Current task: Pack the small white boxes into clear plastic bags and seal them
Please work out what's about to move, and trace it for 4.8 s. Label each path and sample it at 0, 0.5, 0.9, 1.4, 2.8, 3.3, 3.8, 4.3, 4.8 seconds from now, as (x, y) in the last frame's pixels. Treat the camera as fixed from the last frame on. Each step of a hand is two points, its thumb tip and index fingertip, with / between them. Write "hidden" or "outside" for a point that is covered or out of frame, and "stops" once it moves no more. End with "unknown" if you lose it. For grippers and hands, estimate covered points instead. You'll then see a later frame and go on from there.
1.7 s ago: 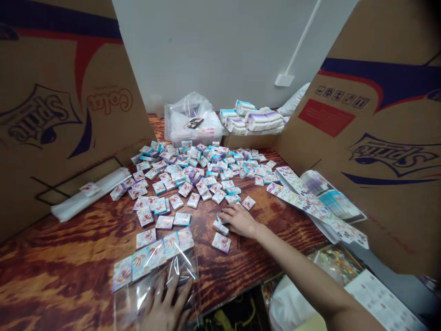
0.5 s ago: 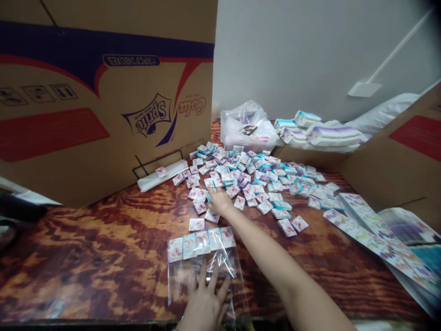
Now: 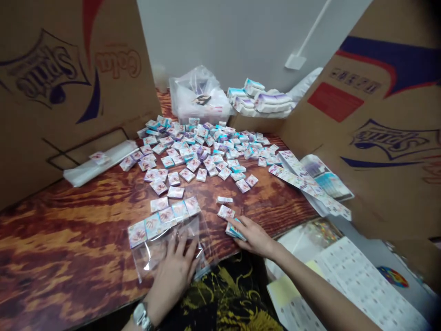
clear plastic bag of small boxes: (169, 239) (169, 239) (173, 242) (173, 239) (181, 234) (182, 231) (182, 230) (185, 233) (186, 233)
stack of small white and blue boxes: (235, 231) (239, 231) (239, 232) (239, 232) (209, 224) (202, 217) (203, 212) stops
left hand: (195, 255)/(197, 238) (194, 263)/(196, 244) (171, 266)/(184, 249) (187, 266)/(194, 251) (190, 232)/(205, 217) (194, 263)/(200, 250) (194, 262)/(203, 243) (201, 249)/(204, 233) (204, 241)/(206, 223)
right hand: (239, 240)/(228, 219) (247, 239)/(238, 227) (246, 242)/(239, 230) (243, 244)/(237, 231) (209, 239)/(202, 222) (204, 227)/(202, 211) (206, 233)/(201, 226) (229, 217)/(222, 212) (225, 200)/(224, 190)

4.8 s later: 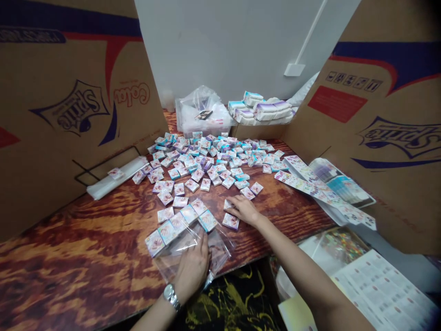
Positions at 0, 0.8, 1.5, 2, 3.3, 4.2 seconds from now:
stack of small white and purple boxes: (231, 221) (248, 192) (244, 206) (244, 206) (198, 232) (202, 227)
left hand: (206, 251)/(209, 233) (199, 253)/(206, 236) (204, 258)/(206, 237) (202, 263)/(205, 243) (199, 267)/(195, 241) (205, 258)/(202, 235)
right hand: (228, 209)/(227, 199) (248, 189)/(248, 177) (245, 208)/(245, 192) (251, 210)/(248, 198) (207, 258)/(203, 249) (252, 193)/(249, 185)

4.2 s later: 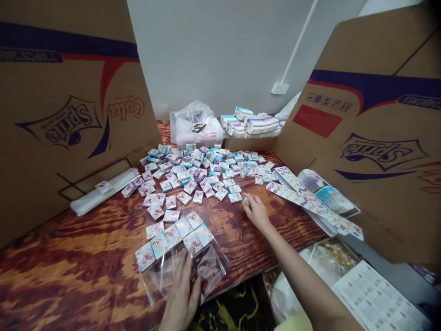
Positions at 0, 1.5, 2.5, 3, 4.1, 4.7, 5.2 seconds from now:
stack of small white and blue boxes: (235, 198) (229, 202) (232, 233) (187, 280) (182, 250) stops
stack of small white and purple boxes: (246, 201) hidden (244, 203) (244, 203) (244, 203) (242, 199) (219, 193)
left hand: (195, 278)/(192, 252) (197, 277)/(196, 252) (165, 312)/(183, 289) (171, 295)/(173, 269) (153, 303)/(166, 273) (157, 302)/(166, 276) (157, 301)/(166, 275)
right hand: (244, 205)/(241, 197) (232, 212)/(224, 198) (237, 246)/(232, 231) (194, 293)/(183, 277) (180, 281)/(178, 274) (238, 202)/(240, 192) (222, 197)/(215, 188)

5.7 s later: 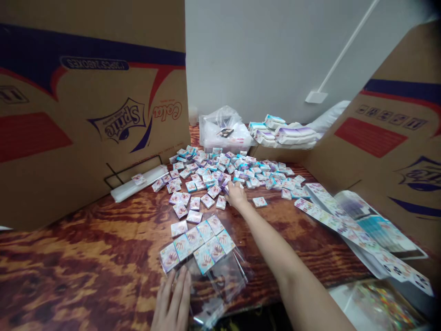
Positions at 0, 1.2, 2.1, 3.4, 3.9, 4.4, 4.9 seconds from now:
stack of small white and purple boxes: (226, 190) (252, 231) (199, 294) (192, 270) stops
stack of small white and blue boxes: hidden hidden hidden (235, 186) (232, 180) (242, 195) (254, 213)
left hand: (183, 303)/(191, 279) (180, 312)/(192, 286) (175, 324)/(190, 289) unknown
right hand: (227, 195)/(229, 185) (257, 242)/(254, 228) (205, 313)/(195, 293) (240, 191)/(232, 183) (236, 184)/(229, 178) unknown

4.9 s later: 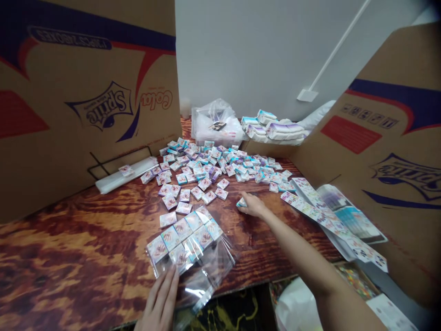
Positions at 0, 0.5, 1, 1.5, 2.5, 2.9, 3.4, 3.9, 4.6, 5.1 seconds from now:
stack of small white and blue boxes: (243, 205) (245, 205) (243, 206) (198, 297) (177, 285) (173, 288) (173, 287) (176, 285) (172, 286) (171, 286)
left hand: (161, 303)/(181, 278) (158, 308)/(179, 281) (161, 309)/(178, 282) (162, 314)/(172, 279) (163, 316)/(163, 288) (159, 301)/(160, 280) (155, 295)/(159, 289) (163, 285)/(166, 284) (163, 304)/(161, 302) (160, 309)/(166, 313)
right hand: (241, 209)/(240, 194) (249, 212)/(246, 198) (247, 212)/(243, 200) (211, 310)/(196, 290) (179, 298)/(172, 279) (183, 299)/(173, 287) (185, 297)/(172, 288) (186, 295)/(171, 287) (186, 295)/(173, 286) (185, 295)/(170, 288)

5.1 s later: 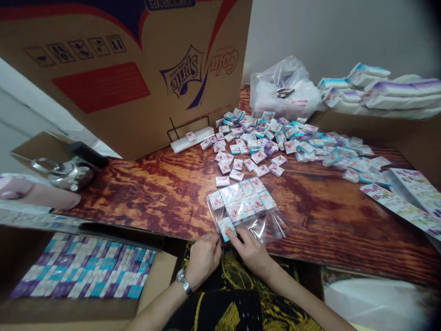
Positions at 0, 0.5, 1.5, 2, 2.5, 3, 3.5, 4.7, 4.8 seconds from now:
clear plastic bag of small boxes: (246, 211) (245, 211) (240, 208) (238, 207) stops
stack of small white and blue boxes: (267, 200) (267, 200) (263, 196) stops
stack of small white and purple boxes: (256, 204) (256, 204) (252, 199) stops
stack of small white and blue boxes: (245, 208) (245, 208) (241, 202) stops
stack of small white and purple boxes: (234, 211) (234, 211) (230, 205) stops
stack of small white and blue boxes: (227, 229) (222, 220) (218, 209) stops
left hand: (218, 242)/(221, 246) (218, 242)/(220, 247) (215, 235)/(216, 236) (218, 240)/(215, 245) (219, 241)/(217, 243) (220, 240)/(217, 245) (215, 238)/(210, 243) (216, 238)/(232, 233) (215, 247)/(235, 236)
right hand: (238, 240)/(226, 230) (235, 229)/(223, 221) (241, 225)/(240, 223) (241, 231)/(241, 229) (220, 246)/(219, 245) (219, 248)/(221, 250) outside (278, 218)/(267, 219) (279, 220)/(268, 220)

